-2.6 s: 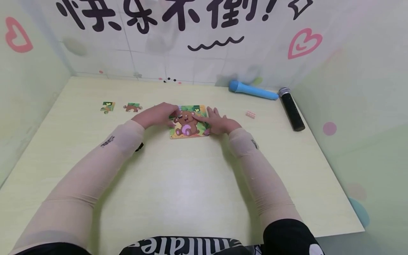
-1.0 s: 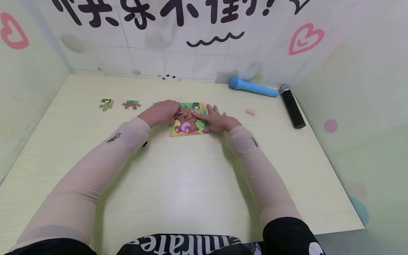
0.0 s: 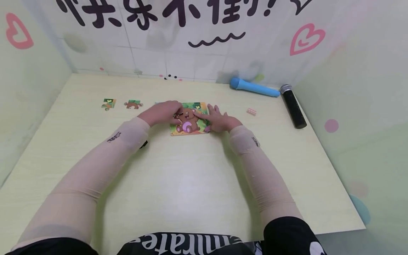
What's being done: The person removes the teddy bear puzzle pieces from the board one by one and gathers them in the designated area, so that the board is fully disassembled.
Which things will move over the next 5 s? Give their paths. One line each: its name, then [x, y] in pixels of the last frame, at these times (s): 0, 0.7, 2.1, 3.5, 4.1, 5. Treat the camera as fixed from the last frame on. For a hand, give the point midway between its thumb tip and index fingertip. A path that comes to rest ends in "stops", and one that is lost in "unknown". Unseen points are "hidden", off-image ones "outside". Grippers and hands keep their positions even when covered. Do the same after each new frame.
puzzle piece with brown bear arm and green edge: [178, 115] hidden [176, 115] [159, 117] [159, 122] [158, 123]
left hand: [181, 119] [180, 120] [175, 118] [154, 117] [153, 123] [154, 122]

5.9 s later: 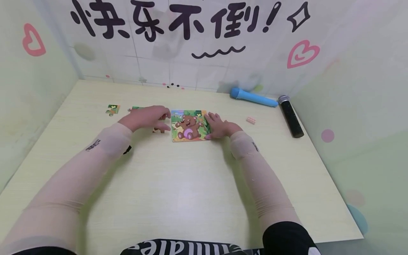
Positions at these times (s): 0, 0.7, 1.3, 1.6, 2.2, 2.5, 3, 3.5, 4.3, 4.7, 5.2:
left hand: [170, 123] [187, 128] [188, 128] [189, 127] [190, 126] [191, 125] [191, 125] [191, 125] [191, 123] [191, 123] [187, 121]

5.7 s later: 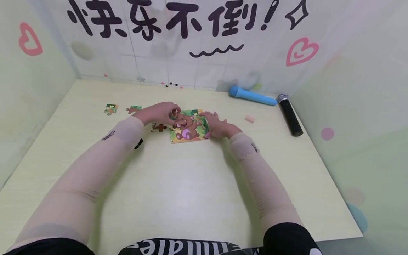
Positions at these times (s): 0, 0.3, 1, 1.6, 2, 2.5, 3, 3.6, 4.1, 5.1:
brown puzzle piece with bear face and chest: [175, 115] [170, 114] [155, 117] [138, 121] [131, 126] stops
left hand: [178, 117] [171, 114] [153, 115] [138, 119] [133, 122] [132, 119] [154, 117] [177, 120] [193, 128] [198, 123]

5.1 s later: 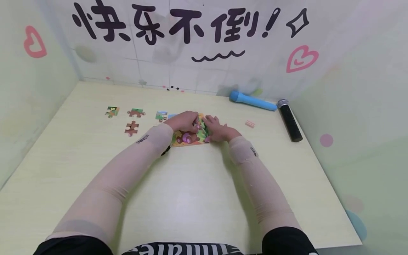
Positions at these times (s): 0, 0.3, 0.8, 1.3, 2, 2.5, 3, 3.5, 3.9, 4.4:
green puzzle piece with bear paw and leaves: [200, 127] [200, 127] [200, 126] [200, 126] [199, 124] [191, 126] [172, 126] [155, 124] [138, 124] [119, 125]
left hand: [198, 127] [198, 128] [196, 130] [196, 129] [194, 124] [185, 125] [169, 124] [151, 124] [133, 123] [111, 124]

